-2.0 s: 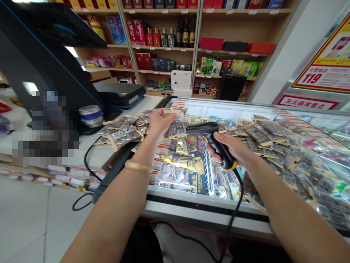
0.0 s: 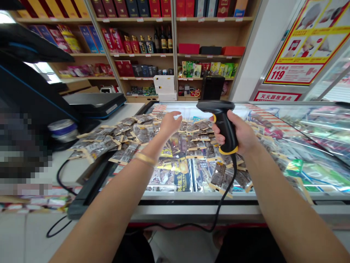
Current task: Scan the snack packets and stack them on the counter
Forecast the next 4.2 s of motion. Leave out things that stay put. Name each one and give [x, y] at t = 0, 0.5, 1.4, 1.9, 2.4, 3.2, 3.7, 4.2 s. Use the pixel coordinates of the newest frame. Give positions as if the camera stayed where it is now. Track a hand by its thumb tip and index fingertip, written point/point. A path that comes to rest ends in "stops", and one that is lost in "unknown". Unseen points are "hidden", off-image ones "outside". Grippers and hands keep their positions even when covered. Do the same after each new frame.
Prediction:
black and yellow barcode scanner: [223, 124] [186, 142] [184, 146] [184, 146] [195, 137] [246, 128] [189, 129] [185, 141]
clear snack packet with tan edges: hidden [151, 130] [157, 128] [158, 128] [167, 126] [206, 126] hidden hidden
left hand: [179, 117]/[181, 114] [155, 134]/[146, 123] [156, 121]/[153, 121] [156, 122]/[153, 121] [169, 119]/[166, 118] [205, 115]/[209, 116] [159, 125]/[160, 121] [165, 134]/[165, 128]
right hand: [222, 107]/[212, 120] [179, 130]/[178, 140] [177, 138]/[176, 144] [178, 138]/[179, 146] [193, 124]/[188, 134] [249, 111]/[233, 123] [186, 113]/[181, 126] [179, 128]/[179, 137]

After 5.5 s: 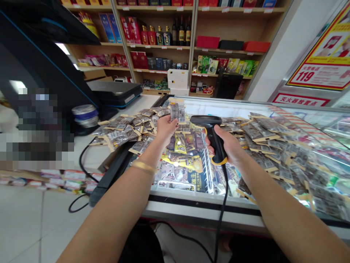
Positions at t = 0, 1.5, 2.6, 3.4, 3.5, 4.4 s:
black and yellow barcode scanner: [214, 137] [325, 134] [217, 134] [216, 137] [216, 137] [214, 140]
clear snack packet with tan edges: [177, 113] [234, 121] hidden hidden hidden hidden
clear snack packet with tan edges: hidden hidden [183, 126] [184, 127] [186, 126] [184, 116]
left hand: [180, 120]/[180, 120] [232, 123]/[229, 126] [187, 130]/[185, 125] [184, 132]/[184, 124] [183, 127]/[185, 125] [177, 117]/[182, 114]
right hand: [212, 123]/[204, 133] [340, 114]/[304, 126] [215, 120]/[209, 131] [213, 126]/[207, 135] [213, 126]/[208, 135] [210, 128]/[209, 138]

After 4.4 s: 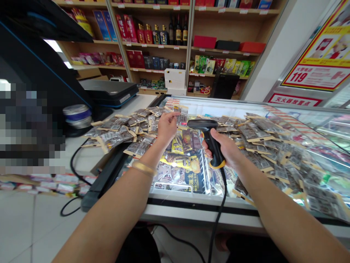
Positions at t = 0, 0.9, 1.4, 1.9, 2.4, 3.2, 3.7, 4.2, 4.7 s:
black and yellow barcode scanner: [211, 140] [323, 138] [317, 137] [211, 133] [209, 141] [206, 145] [206, 146] [267, 130] [347, 144]
clear snack packet with tan edges: [181, 116] [236, 120] [233, 119] hidden hidden hidden hidden hidden hidden
clear snack packet with tan edges: hidden hidden hidden hidden [173, 134] [170, 123] [171, 123] [208, 107] [249, 121]
left hand: [174, 117]/[179, 114] [230, 116]/[233, 117] [226, 115]/[228, 114] [166, 119]/[167, 114] [171, 139]/[165, 129] [169, 121]/[171, 122] [170, 121]/[171, 122] [211, 103]/[208, 101] [259, 125]/[246, 114]
right hand: [207, 129]/[206, 139] [340, 120]/[301, 129] [336, 117]/[295, 128] [210, 115]/[201, 127] [207, 125]/[201, 136] [200, 131]/[197, 142] [199, 133]/[198, 143] [273, 111]/[250, 122] outside/[323, 133]

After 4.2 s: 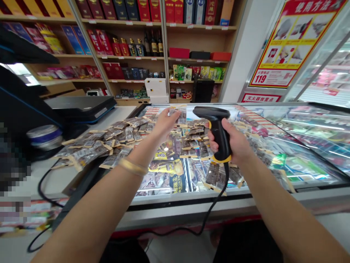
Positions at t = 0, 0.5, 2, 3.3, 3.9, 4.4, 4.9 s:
black and yellow barcode scanner: [218, 131] [272, 134] [160, 147] [167, 147] [162, 150] [178, 138] [264, 132]
clear snack packet with tan edges: [179, 115] [216, 123] hidden hidden hidden hidden hidden
bunch of snack packets: [85, 152] [85, 152] [96, 156] [112, 144] stops
clear snack packet with tan edges: hidden hidden hidden [131, 129] [133, 129] [145, 121] [218, 116]
left hand: [180, 112]/[179, 110] [223, 125]/[214, 117] [111, 139]/[103, 135] [126, 130]/[127, 130] [129, 131]/[132, 129] [140, 121]/[142, 116] [215, 113]/[215, 110]
right hand: [218, 116]/[208, 126] [279, 118]/[258, 128] [154, 133]/[151, 143] [162, 134]/[159, 143] [155, 141]/[158, 149] [175, 122]/[170, 134] [269, 118]/[250, 126]

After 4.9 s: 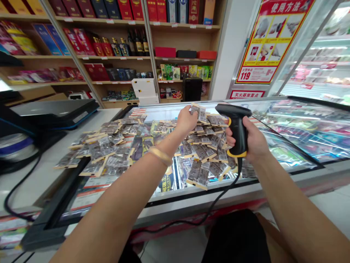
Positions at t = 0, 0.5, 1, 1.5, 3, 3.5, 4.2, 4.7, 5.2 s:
black and yellow barcode scanner: [237, 127] [229, 130] [155, 144] [155, 153] [167, 142] [244, 130] [236, 135] [167, 138] [159, 148]
clear snack packet with tan edges: hidden hidden hidden hidden [132, 132] [205, 117] [206, 127] stops
left hand: [196, 112]/[197, 109] [181, 118]/[180, 111] [114, 135]/[107, 128] [111, 143]/[93, 127] [137, 125]/[130, 119] [206, 109]/[203, 96] [203, 117]/[197, 106] [131, 135]/[129, 135] [127, 161]/[127, 151]
right hand: [239, 113]/[226, 123] [232, 116]/[219, 124] [147, 129]/[148, 141] [147, 142]/[148, 152] [162, 128]/[159, 140] [249, 116]/[232, 125] [239, 122]/[226, 130] [161, 122]/[158, 135] [152, 136]/[153, 146]

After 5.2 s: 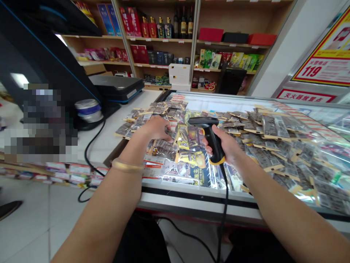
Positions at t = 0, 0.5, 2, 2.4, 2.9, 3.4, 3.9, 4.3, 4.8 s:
black and yellow barcode scanner: [212, 137] [213, 139] [213, 141] [295, 128] [317, 133] [253, 129] [213, 141] [214, 135] [209, 127]
clear snack packet with tan edges: [170, 132] [171, 128] [173, 125] [215, 110] [239, 120] hidden hidden hidden hidden
clear snack packet with tan edges: [165, 150] [165, 150] [165, 150] [165, 150] [165, 150] [165, 150] [165, 145] [190, 143] [187, 133]
left hand: [170, 142]/[169, 132] [175, 126]/[169, 117] [179, 115]/[171, 113] [219, 96]/[213, 96] [251, 117]/[239, 110] [194, 123]/[189, 114] [175, 149]/[175, 137] [191, 149]/[192, 140] [186, 120]/[183, 123]
right hand: [208, 122]/[203, 134] [211, 124]/[204, 135] [210, 130]/[203, 140] [316, 110]/[272, 119] [338, 117]/[298, 127] [259, 107]/[240, 121] [211, 126]/[207, 138] [200, 138]/[205, 136] [195, 129]/[203, 125]

